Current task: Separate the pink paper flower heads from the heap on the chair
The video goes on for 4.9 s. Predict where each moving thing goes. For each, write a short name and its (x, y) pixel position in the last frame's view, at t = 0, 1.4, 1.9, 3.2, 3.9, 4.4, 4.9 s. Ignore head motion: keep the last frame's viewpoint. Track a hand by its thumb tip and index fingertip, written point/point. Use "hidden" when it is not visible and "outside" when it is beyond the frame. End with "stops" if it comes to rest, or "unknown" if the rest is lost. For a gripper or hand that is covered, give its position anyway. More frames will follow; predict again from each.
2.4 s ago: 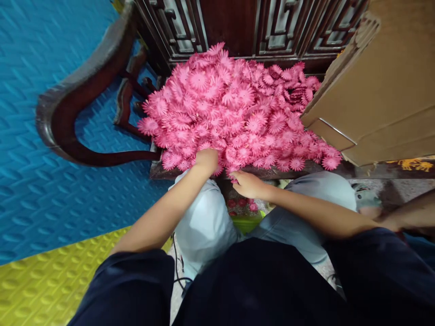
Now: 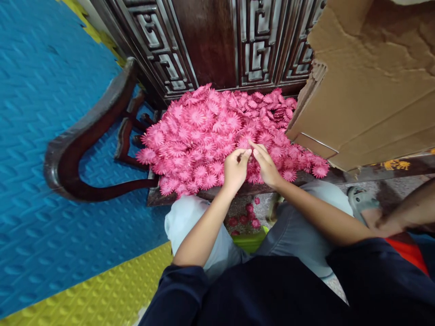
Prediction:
pink paper flower head stack: (250, 150) (248, 157) (246, 153) (247, 156) (249, 160) stops
left hand: (250, 151)/(253, 156) (246, 156)/(246, 162) (240, 154)/(240, 157) (244, 156)/(243, 160) (248, 159)/(244, 159) (246, 159)/(245, 161) (248, 160)/(244, 163)
right hand: (254, 150)/(247, 139) (250, 154)/(249, 155) (246, 158)/(255, 145) (250, 155)/(251, 156) (252, 156)/(251, 161) (249, 157)/(249, 155) (247, 161)/(247, 159)

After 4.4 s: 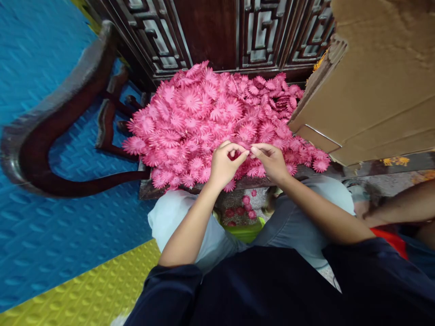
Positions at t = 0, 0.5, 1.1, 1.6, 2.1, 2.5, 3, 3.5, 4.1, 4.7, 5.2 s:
pink paper flower head stack: (249, 150) (249, 154) (245, 138) (245, 138) (244, 137) (244, 149) (245, 153) (248, 157) (246, 160) (247, 156) (249, 156)
left hand: (247, 152)/(246, 154) (250, 153)/(245, 156) (240, 145)/(236, 150) (237, 146)/(235, 149) (236, 147)/(235, 150) (239, 149)/(241, 153) (239, 148)/(239, 155) (241, 151)/(242, 157) (241, 154)/(243, 157) (241, 155)/(245, 157) (245, 153)/(244, 155)
right hand: (251, 150)/(250, 148) (249, 155)/(249, 152) (277, 165)/(265, 165) unknown

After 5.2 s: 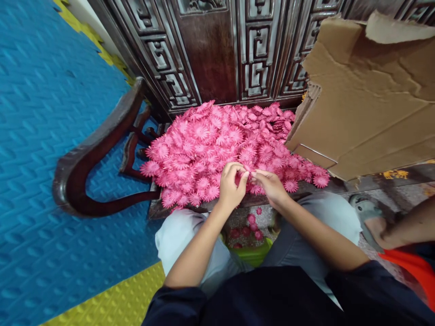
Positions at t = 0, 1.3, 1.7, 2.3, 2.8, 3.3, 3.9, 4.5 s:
left hand: (247, 172)/(246, 174) (247, 172)/(248, 173) (250, 173)/(250, 173) (248, 173)/(247, 175) (247, 174)/(246, 175) (243, 168)/(242, 174) (241, 166)/(241, 172) (247, 171)/(247, 174)
right hand: (251, 173)/(250, 174) (248, 177)/(247, 171) (251, 174)/(249, 173) (250, 175)/(248, 175) (255, 174)/(253, 177) (255, 171)/(253, 173) (261, 169)/(261, 171) (260, 168)/(260, 172)

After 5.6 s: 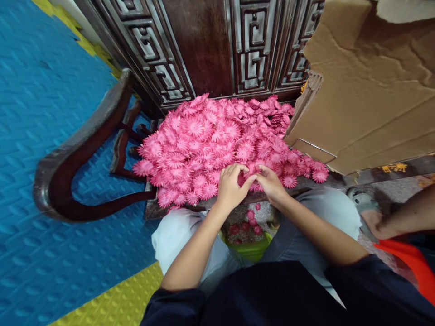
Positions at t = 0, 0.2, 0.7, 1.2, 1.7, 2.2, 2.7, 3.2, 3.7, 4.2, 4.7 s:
pink paper flower head stack: (251, 171) (252, 171) (249, 171) (262, 165) (247, 170) (248, 169) (244, 170) (241, 168) (251, 174) (249, 172) (244, 171)
left hand: (254, 176)/(249, 175) (257, 179)/(250, 173) (244, 170)/(245, 172) (218, 158)/(217, 159) (244, 171)/(243, 172) (245, 171)/(244, 172) (238, 167)/(236, 173) (237, 166)/(237, 166) (256, 178)/(252, 170) (243, 169)/(245, 165) (236, 166)/(237, 162)
right hand: (250, 173)/(255, 174) (250, 174)/(256, 174) (252, 170)/(257, 173) (266, 164)/(271, 161) (250, 174)/(252, 165) (251, 173)/(255, 171) (251, 173)/(252, 172) (279, 146)/(283, 139) (253, 167)/(247, 168) (252, 170)/(254, 170) (246, 176)/(250, 177)

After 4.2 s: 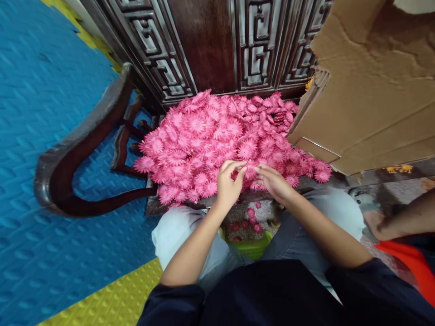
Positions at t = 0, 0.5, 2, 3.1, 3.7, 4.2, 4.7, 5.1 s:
pink paper flower head stack: (250, 170) (245, 170) (250, 173) (250, 170) (247, 173) (257, 162) (250, 166) (250, 173)
left hand: (245, 168)/(246, 164) (237, 164)/(238, 160) (253, 178)/(247, 174) (245, 173)/(246, 173) (244, 171)/(245, 176) (219, 159)/(219, 165) (219, 159)/(218, 157) (253, 176)/(250, 174)
right hand: (254, 169)/(255, 169) (247, 175)/(251, 176) (250, 176)/(253, 178) (255, 168)/(256, 174) (247, 176)/(249, 172) (264, 164)/(266, 163) (259, 166)/(259, 167) (252, 170)/(251, 172)

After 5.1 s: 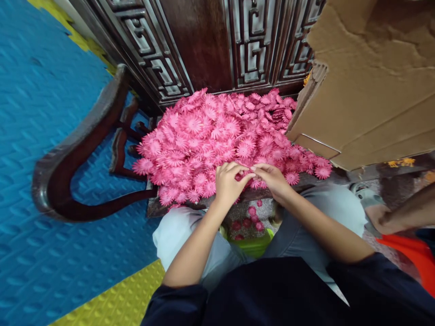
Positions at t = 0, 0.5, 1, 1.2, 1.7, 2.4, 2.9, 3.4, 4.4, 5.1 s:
left hand: (252, 174)/(249, 172) (245, 172)/(247, 174) (248, 172)/(248, 175) (247, 173)/(248, 175) (248, 168)/(246, 169) (237, 162)/(238, 169) (194, 151)/(196, 155) (226, 157)/(226, 158) (231, 157)/(224, 156) (244, 165)/(239, 164)
right hand: (251, 168)/(251, 171) (250, 168)/(252, 171) (250, 170)/(253, 171) (250, 170)/(252, 171) (252, 168)/(252, 169) (253, 170)/(255, 171) (254, 167)/(255, 168) (255, 170)/(254, 170) (256, 171)/(257, 171) (260, 163)/(261, 164)

